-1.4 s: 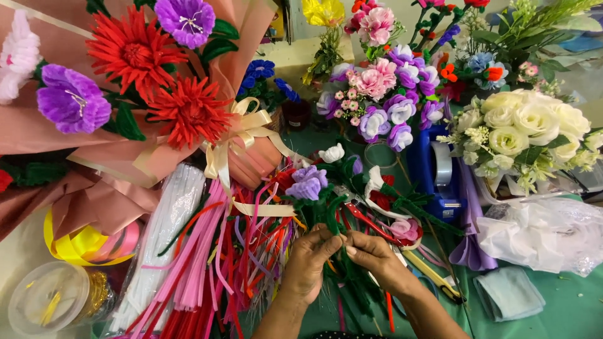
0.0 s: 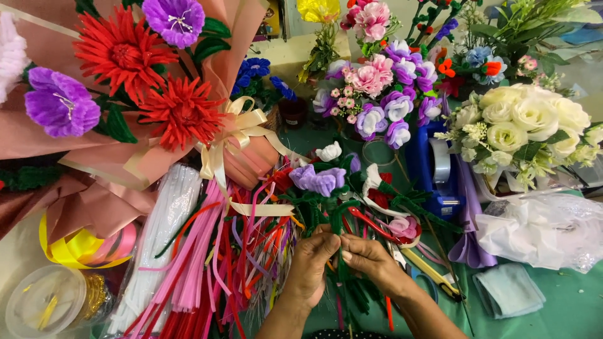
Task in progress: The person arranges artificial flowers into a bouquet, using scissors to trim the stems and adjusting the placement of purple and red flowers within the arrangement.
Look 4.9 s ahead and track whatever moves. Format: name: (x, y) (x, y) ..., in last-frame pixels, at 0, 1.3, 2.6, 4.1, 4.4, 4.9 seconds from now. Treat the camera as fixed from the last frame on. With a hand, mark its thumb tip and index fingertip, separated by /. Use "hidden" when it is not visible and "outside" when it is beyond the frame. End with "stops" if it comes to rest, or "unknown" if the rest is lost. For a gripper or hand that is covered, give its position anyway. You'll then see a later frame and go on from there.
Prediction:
right hand: (341, 253)/(342, 266) (341, 251)/(342, 260) (343, 249)/(355, 262) (343, 255)/(346, 268) (343, 250)/(345, 262) (340, 253)/(342, 267)

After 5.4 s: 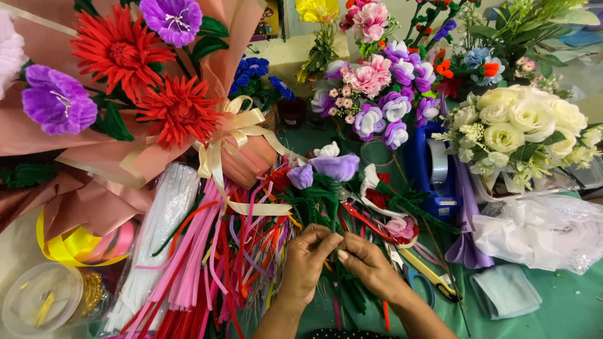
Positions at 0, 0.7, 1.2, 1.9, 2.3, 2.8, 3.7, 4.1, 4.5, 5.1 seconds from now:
lavender pipe-cleaner flower with green stem: (334, 198) (365, 191) (370, 189) (336, 195) (326, 197) (326, 199) (305, 200) (298, 193) (289, 207) (297, 199)
left hand: (338, 237)/(339, 240) (343, 250)/(342, 250) (348, 253)/(347, 258) (342, 245)/(335, 238) (338, 242)/(346, 245) (338, 242)/(349, 251) (328, 246)/(342, 247) (314, 247)/(321, 251) (323, 256)/(326, 256) (327, 251)/(327, 233)
right hand: (338, 252)/(341, 263) (350, 235)/(355, 248) (351, 239)/(358, 252) (341, 251)/(352, 260) (342, 258)/(340, 266) (339, 262)/(340, 274) (330, 263)/(345, 272) (322, 264)/(328, 272) (324, 269)/(332, 279) (333, 264)/(341, 276)

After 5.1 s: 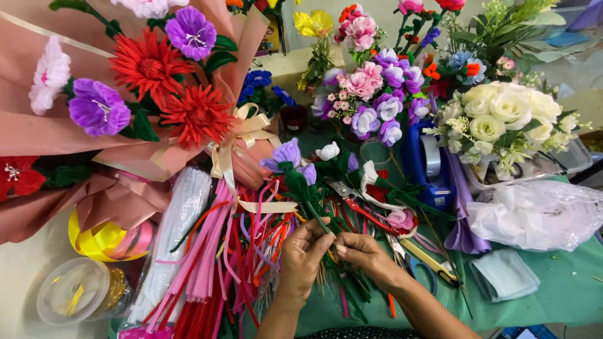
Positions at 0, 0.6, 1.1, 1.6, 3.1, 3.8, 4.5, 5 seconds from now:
lavender pipe-cleaner flower with green stem: (301, 190) (306, 190) (306, 197) (312, 201) (318, 205) (324, 185) (298, 170) (286, 157)
left hand: (331, 236)/(330, 221) (329, 235)/(329, 210) (334, 241)/(335, 214) (344, 251)/(348, 234) (349, 255)/(355, 224) (354, 245)/(359, 215) (353, 232)/(351, 222) (352, 213)/(356, 193)
right hand: (336, 248)/(344, 258) (337, 251)/(343, 259) (341, 255)/(331, 248) (348, 266)/(350, 275) (351, 268)/(354, 269) (352, 257)/(355, 266) (354, 240)/(365, 249) (352, 221)/(354, 224)

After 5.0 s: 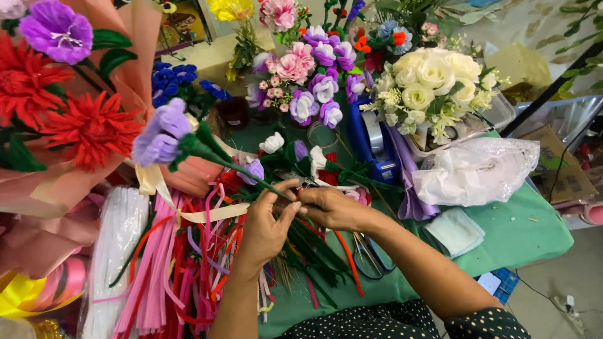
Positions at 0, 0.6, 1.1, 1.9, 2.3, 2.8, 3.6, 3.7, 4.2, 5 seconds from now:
lavender pipe-cleaner flower with green stem: (215, 156) (235, 154) (218, 166) (220, 167) (220, 163) (219, 146) (216, 159) (216, 159) (201, 163) (288, 163)
blue-handled scissors: (364, 247) (364, 247) (361, 242) (376, 243) (403, 226) (362, 243) (343, 228) (343, 228) (339, 222) (302, 252)
left hand: (297, 203)/(297, 182) (290, 208)/(292, 204) (284, 214)/(285, 208) (286, 213)/(286, 210) (286, 205)/(285, 207) (291, 189)/(290, 189) (299, 191)/(298, 189) (299, 191)/(298, 190) (295, 189)/(295, 190) (335, 251)/(338, 251)
right hand: (300, 211)/(303, 213) (348, 208)/(345, 206) (365, 256)/(372, 245) (396, 252)/(386, 230) (435, 243)/(432, 224) (369, 263)/(385, 255) (354, 245)/(370, 241) (354, 245)/(370, 243) (344, 235)/(361, 229) (301, 212)/(293, 223)

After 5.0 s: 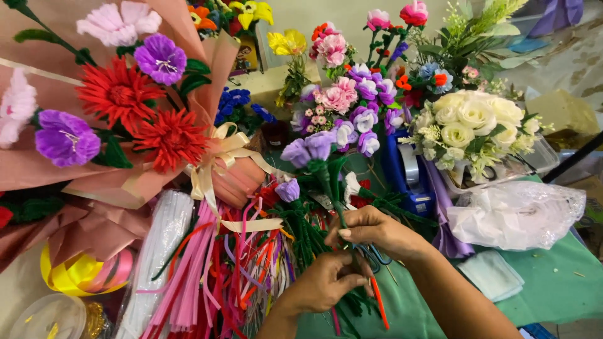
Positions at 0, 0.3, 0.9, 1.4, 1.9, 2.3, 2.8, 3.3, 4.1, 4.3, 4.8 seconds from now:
lavender pipe-cleaner flower with green stem: (330, 186) (353, 166) (318, 162) (298, 144) (299, 158) (293, 166) (323, 169) (338, 165) (365, 120) (356, 121) (325, 149)
left hand: (367, 277)/(370, 277) (345, 255)/(348, 244) (302, 252)/(305, 224) (288, 249)/(291, 231) (291, 251)/(299, 235) (292, 226)/(303, 239) (293, 233)/(305, 237) (299, 251)/(300, 243) (298, 245)/(305, 231) (308, 253)/(309, 237) (321, 243)/(315, 242)
right hand: (339, 234)/(330, 243) (335, 205)/(344, 223) (297, 207)/(298, 213) (281, 198)/(284, 205) (276, 214)/(284, 222) (280, 224)/(277, 221) (298, 223)/(297, 225) (307, 210)/(308, 215) (327, 172)/(326, 179) (324, 179)/(323, 182) (307, 202)/(325, 214)

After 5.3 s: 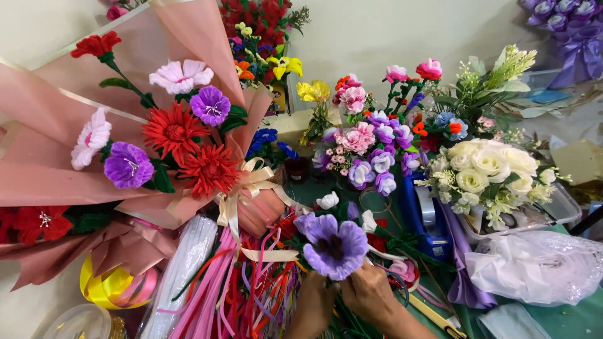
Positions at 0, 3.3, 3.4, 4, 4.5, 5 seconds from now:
lavender pipe-cleaner flower with green stem: (334, 259) (330, 315) (326, 311) (286, 223) (182, 177) outside
left hand: (337, 286)/(343, 281) (350, 320)/(339, 283) (345, 326)/(332, 275) (221, 261)/(215, 216) (214, 202)/(208, 198) outside

